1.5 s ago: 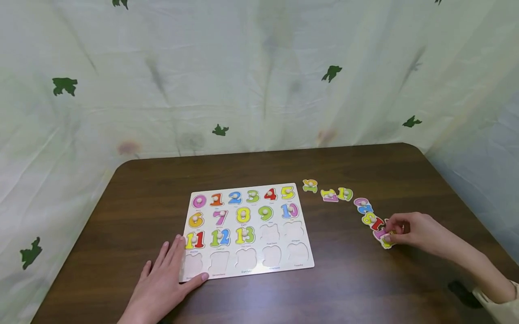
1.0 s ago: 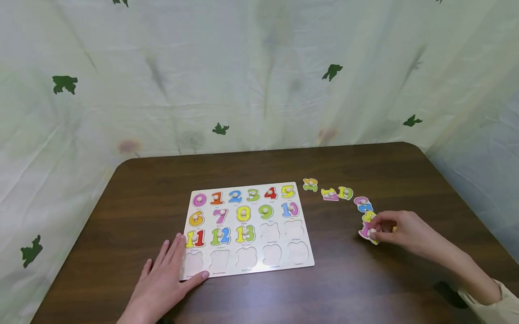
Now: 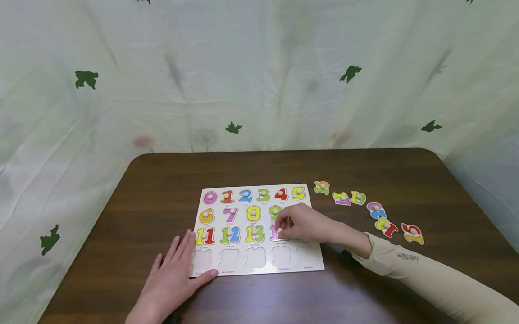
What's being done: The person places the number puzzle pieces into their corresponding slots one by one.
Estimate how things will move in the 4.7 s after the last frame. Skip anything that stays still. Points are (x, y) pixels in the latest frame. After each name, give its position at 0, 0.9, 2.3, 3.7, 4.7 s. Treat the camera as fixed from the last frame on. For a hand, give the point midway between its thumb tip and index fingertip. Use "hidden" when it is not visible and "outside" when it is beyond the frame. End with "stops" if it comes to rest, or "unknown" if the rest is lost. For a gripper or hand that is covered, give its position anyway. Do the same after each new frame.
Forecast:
right hand: (270, 234) (363, 203) (326, 192) (373, 206) (394, 234)

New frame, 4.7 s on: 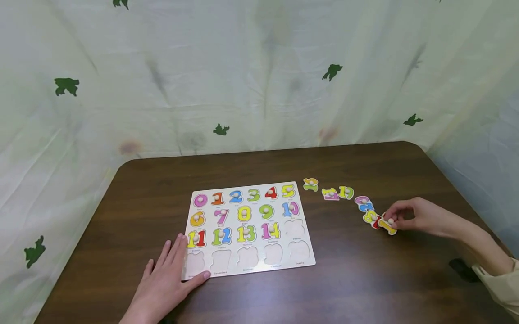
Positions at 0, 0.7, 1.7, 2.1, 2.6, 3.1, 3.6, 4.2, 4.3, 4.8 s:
yellow and red number 15 piece: (388, 224) (295, 228) stops
green and orange number 16 piece: (311, 184) (311, 184) (310, 185) (304, 185) (250, 222) (200, 260) (192, 262) stops
right hand: (380, 225) (291, 228) (305, 186) (297, 187) (243, 225) (194, 261) (189, 262) (274, 207) (297, 196) (328, 190)

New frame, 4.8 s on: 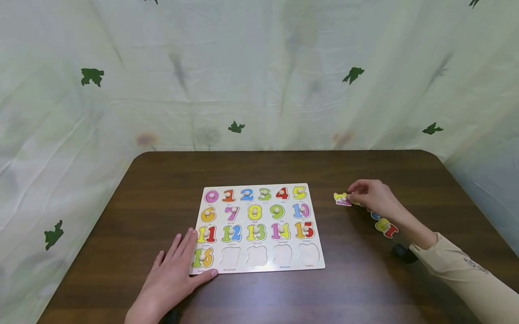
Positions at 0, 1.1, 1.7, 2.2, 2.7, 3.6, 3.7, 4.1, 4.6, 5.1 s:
yellow and pink number 17 piece: (343, 199) (287, 213) (230, 256) stops
red and yellow number 18 piece: (387, 228) (387, 228) (387, 228) (387, 228) (387, 228) (386, 230) (384, 230) (333, 234) (268, 254) (257, 255)
right hand: (340, 195) (281, 216) (224, 257) (231, 254) (300, 222) (378, 229) (376, 229) (327, 235) (264, 254) (252, 255)

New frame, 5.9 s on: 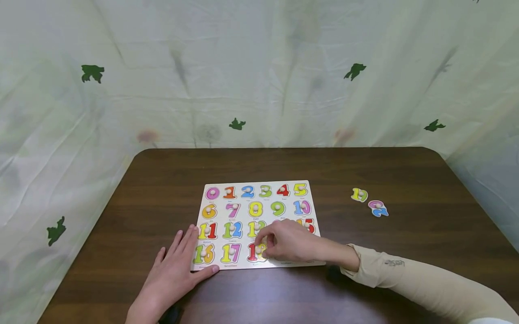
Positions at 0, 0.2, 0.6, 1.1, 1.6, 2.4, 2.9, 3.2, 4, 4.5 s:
yellow and green number 19 piece: (359, 194) (359, 194) (359, 194) (359, 195) (351, 195) (286, 250) stops
blue and pink number 20 piece: (378, 208) (378, 208) (378, 208) (378, 208) (378, 208) (378, 208) (378, 208) (378, 208) (379, 210) (334, 232)
right hand: (253, 250) (260, 244) (317, 221) (353, 196) (344, 196) (281, 251) (281, 249) (317, 226) (368, 209) (329, 235)

